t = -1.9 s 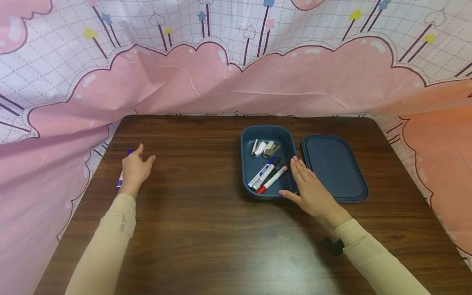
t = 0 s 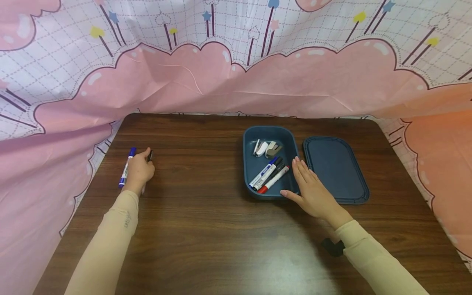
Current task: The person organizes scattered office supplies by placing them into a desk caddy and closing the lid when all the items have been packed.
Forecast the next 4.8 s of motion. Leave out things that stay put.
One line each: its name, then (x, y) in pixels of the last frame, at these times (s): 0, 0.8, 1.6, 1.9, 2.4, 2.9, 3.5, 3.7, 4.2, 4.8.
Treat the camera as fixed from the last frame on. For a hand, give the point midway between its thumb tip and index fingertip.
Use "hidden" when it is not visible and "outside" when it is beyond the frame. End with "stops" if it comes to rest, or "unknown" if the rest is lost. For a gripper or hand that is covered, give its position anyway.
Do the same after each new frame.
clear pen with black cap: (147, 171) (156, 158) (177, 136) (187, 132) (216, 127) (243, 138) (259, 152) (260, 154) (263, 160) (266, 167)
left hand: (155, 154) (163, 138) (186, 116) (197, 110) (226, 107) (254, 120) (271, 137) (271, 140) (273, 149) (275, 156)

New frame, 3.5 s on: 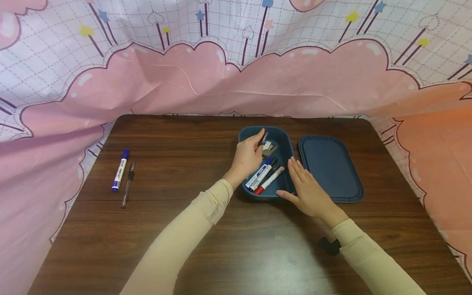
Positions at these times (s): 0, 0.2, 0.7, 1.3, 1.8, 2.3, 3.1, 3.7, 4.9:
clear pen with black cap: (254, 152) (255, 155) (259, 161) (262, 167) (261, 168) (259, 171) (257, 175) stops
left hand: (266, 137) (266, 140) (269, 149) (271, 156) (271, 157) (272, 156) (268, 146) (252, 128) (183, 126)

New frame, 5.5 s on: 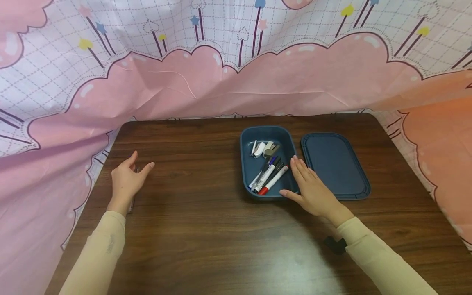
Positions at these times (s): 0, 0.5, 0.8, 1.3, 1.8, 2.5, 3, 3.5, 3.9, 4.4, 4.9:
clear pen with black grip: (133, 190) (133, 190) (133, 190) (134, 190) (132, 188) (142, 164) (186, 141) (223, 130) (246, 141) (258, 150) (260, 159)
left hand: (150, 157) (142, 169) (144, 171) (141, 175) (139, 173) (149, 150) (193, 123) (233, 115) (255, 126) (266, 138) (269, 146)

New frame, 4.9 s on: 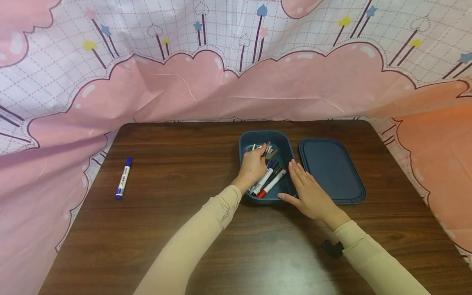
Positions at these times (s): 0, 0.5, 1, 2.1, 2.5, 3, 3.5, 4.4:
clear pen with black grip: (260, 162) (262, 170) (261, 172) (262, 176) stops
left hand: (268, 149) (272, 160) (272, 162) (271, 154) (271, 142) (257, 120) (230, 108) (145, 132)

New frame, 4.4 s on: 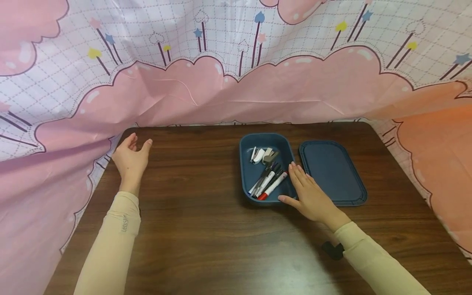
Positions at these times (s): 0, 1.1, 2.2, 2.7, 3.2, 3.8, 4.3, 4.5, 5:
white marker with blue cap: (126, 181) (126, 181) (128, 181) (127, 180) (131, 168) (155, 140) (182, 127) (194, 125) (222, 124)
left hand: (148, 136) (129, 168) (134, 178) (131, 176) (136, 164) (159, 139) (186, 127) (198, 125) (225, 125)

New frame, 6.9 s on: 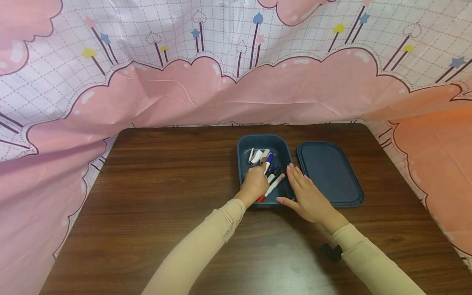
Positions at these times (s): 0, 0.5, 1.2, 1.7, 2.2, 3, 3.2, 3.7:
left hand: (269, 170) (271, 168) (271, 165) (273, 160) (270, 156) (256, 151) (251, 154) (250, 167)

